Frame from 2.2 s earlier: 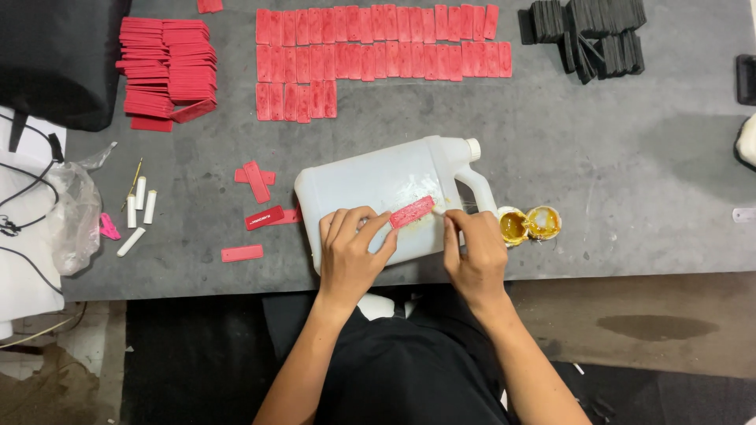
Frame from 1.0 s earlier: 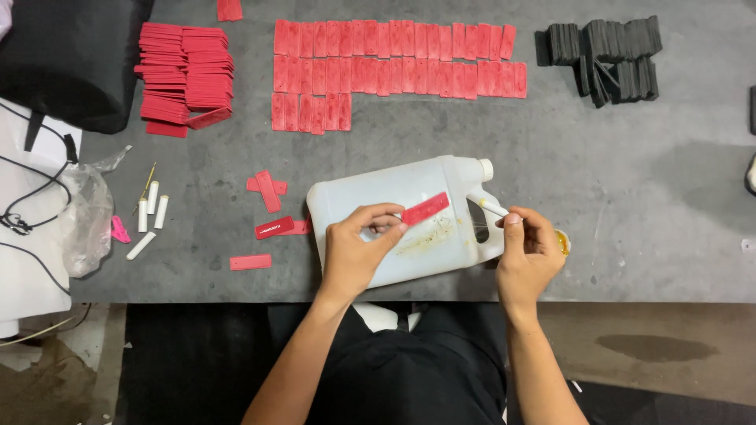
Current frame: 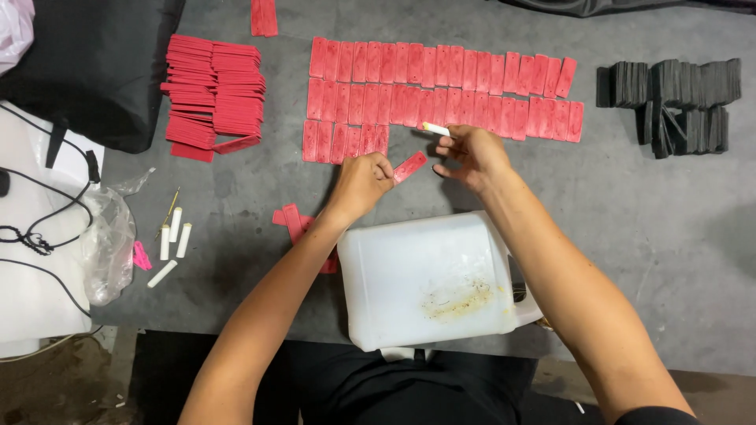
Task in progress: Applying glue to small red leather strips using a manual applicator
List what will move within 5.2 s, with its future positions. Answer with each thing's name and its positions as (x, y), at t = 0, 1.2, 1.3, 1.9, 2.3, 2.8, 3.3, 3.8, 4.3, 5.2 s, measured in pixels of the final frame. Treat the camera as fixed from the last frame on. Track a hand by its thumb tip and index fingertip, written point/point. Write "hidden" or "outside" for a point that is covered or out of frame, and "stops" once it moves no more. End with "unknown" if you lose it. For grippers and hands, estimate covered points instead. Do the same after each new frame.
white glue applicator stick: (436, 129) (412, 109) (411, 114) (464, 162) (494, 296) (506, 342) (516, 345) (522, 338) (523, 339) (509, 343)
red leather strip: (409, 168) (394, 143) stops
small bunch of red leather strips: (293, 221) (293, 221) (293, 221) (293, 221) (293, 221) (293, 221) (292, 217) (293, 216) (302, 215) (324, 265)
red leather strip with white logo: hidden hidden hidden hidden (295, 288) (287, 271) hidden hidden hidden hidden
left hand: (392, 182)/(393, 176) (395, 186)/(395, 177) (396, 186)/(396, 177) (369, 189)/(368, 181) (297, 273)/(297, 261) (283, 263)/(289, 255) (295, 226)/(271, 232) (292, 231)/(285, 222) (291, 229)/(298, 213) (315, 277)/(313, 273)
right hand: (452, 128)/(449, 130) (426, 110)/(422, 112) (426, 114)/(422, 117) (483, 165)/(474, 162) (516, 299)/(508, 293) (527, 348)/(522, 340) (535, 350)/(531, 347) (541, 344)/(536, 339) (542, 344)/(537, 344) (527, 349)/(523, 345)

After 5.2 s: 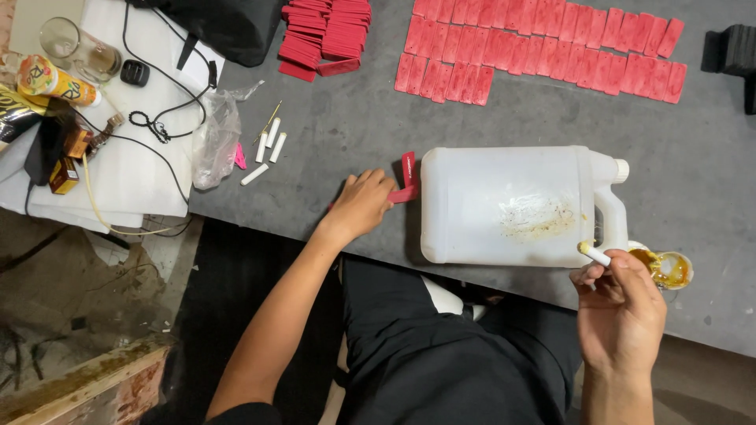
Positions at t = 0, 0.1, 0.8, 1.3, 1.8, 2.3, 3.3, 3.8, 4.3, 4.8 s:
white glue applicator stick: (595, 254) (596, 255) (592, 258) (594, 262) (595, 207) (541, 172) (644, 245) (668, 273) (673, 280) (649, 268)
red leather strip: hidden hidden hidden hidden hidden hidden hidden (545, 214) (551, 225) (559, 226)
small bunch of red leather strips: (397, 195) (395, 191) (357, 215) (379, 207) (501, 184) (508, 177) (498, 181) stops
left hand: (388, 202)/(387, 198) (384, 201)/(386, 189) (342, 221)/(354, 204) (365, 210)/(376, 201) (485, 191)/(509, 176) (489, 190)/(515, 175) (493, 197)/(511, 161) (524, 228)/(531, 212) (527, 240)/(534, 232) (530, 236)/(542, 236)
right hand: (616, 259)/(612, 255) (617, 261)/(614, 257) (612, 262)/(610, 261) (614, 269)/(612, 264) (616, 216)/(606, 208) (563, 180)/(553, 172) (668, 258)/(658, 244) (689, 290)/(678, 274) (689, 293)/(698, 289) (646, 268)/(657, 265)

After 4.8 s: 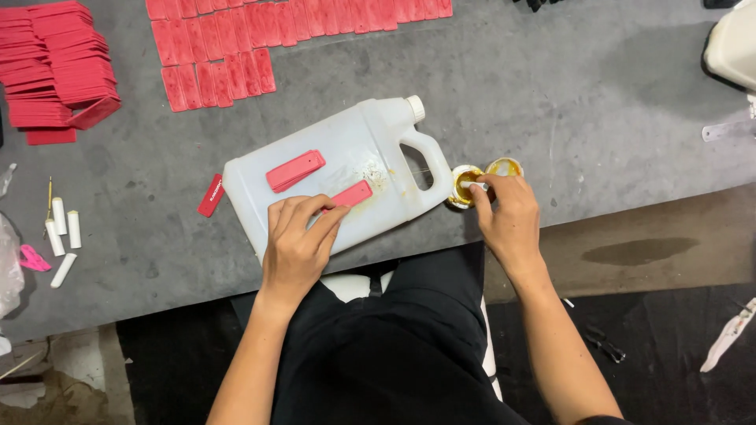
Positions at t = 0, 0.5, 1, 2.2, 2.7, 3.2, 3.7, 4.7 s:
white glue applicator stick: (475, 185) (495, 189) (555, 184) (351, 200) (326, 216) (312, 212) (326, 209) (353, 208)
left hand: (337, 214)/(346, 210) (342, 211)/(348, 207) (338, 214)/(340, 207) (314, 221)/(317, 223) (291, 214)/(301, 218) (288, 212)/(299, 217) (290, 213)/(300, 219) (294, 215)/(302, 220)
right hand: (473, 187)/(479, 181) (514, 176)/(506, 196) (581, 181)/(564, 182) (358, 204)/(357, 200) (335, 218)/(334, 217) (323, 215)/(317, 215) (338, 212)/(332, 212) (366, 215)/(363, 215)

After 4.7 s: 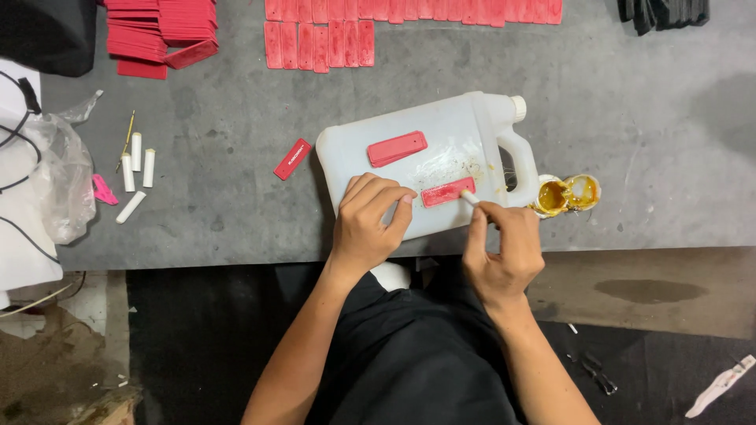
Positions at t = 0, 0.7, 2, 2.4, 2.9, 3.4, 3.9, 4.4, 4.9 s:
white glue applicator stick: (470, 197) (480, 186) (477, 186) (458, 198) (486, 194) (430, 213) (474, 184) (482, 182) (473, 200)
right hand: (483, 206)/(480, 206) (490, 189)/(487, 189) (487, 189)/(483, 190) (468, 205)/(464, 206) (494, 201)/(491, 199) (437, 221)/(435, 220) (485, 189)/(480, 189) (495, 183)/(489, 183) (478, 209)/(474, 210)

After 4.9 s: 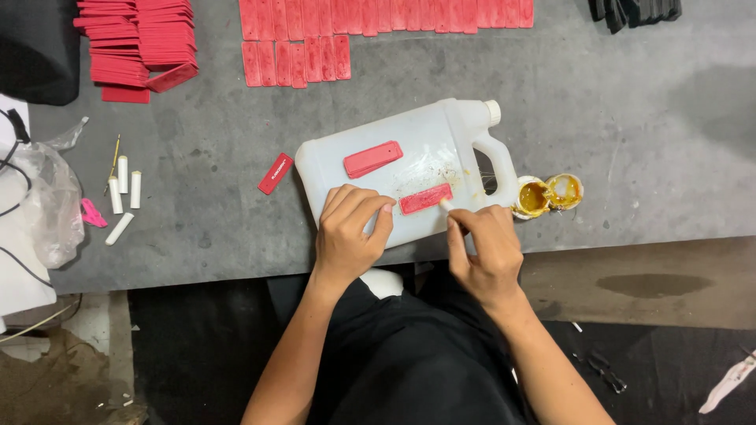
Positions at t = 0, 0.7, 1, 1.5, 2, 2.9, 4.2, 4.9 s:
white glue applicator stick: (448, 205) (490, 213) (511, 217) (499, 221) (502, 193) (385, 29) (367, 18) (371, 40)
red leather strip: (425, 198) (429, 200) (431, 200) (435, 199) (371, 98) (363, 75) (355, 56) (354, 52)
left hand: (386, 202)/(394, 207) (406, 215)/(405, 199) (411, 213)/(407, 202) (410, 215)/(414, 201) (347, 122)/(343, 100) (349, 99)/(347, 95) (351, 106)/(355, 99) (355, 107)/(358, 101)
right hand: (453, 213)/(449, 215) (509, 216)/(507, 213) (531, 218)/(531, 214) (521, 221)/(521, 216) (527, 192)/(526, 186) (400, 24)/(399, 30) (382, 14)/(384, 23) (385, 35)/(382, 44)

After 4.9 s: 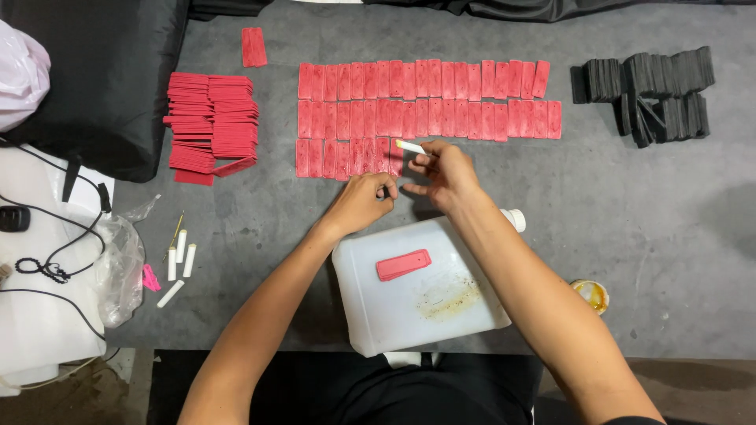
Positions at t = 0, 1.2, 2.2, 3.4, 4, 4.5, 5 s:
white glue applicator stick: (411, 146) (592, 315) (570, 306) (718, 398) outside (521, 334) (461, 321)
red leather strip: hidden (450, 311) (462, 319) (464, 320) (463, 321) (458, 319) (452, 320)
left hand: (392, 204)/(395, 198) (444, 323)/(447, 316) (437, 336)/(442, 326) (436, 338)/(441, 329) (436, 337)/(441, 330) (432, 333)/(436, 327) (428, 334)/(431, 330)
right hand: (425, 145)/(421, 149) (611, 327)/(606, 320) (593, 305)/(590, 317) outside outside (549, 339)/(545, 331) (470, 330)/(466, 327)

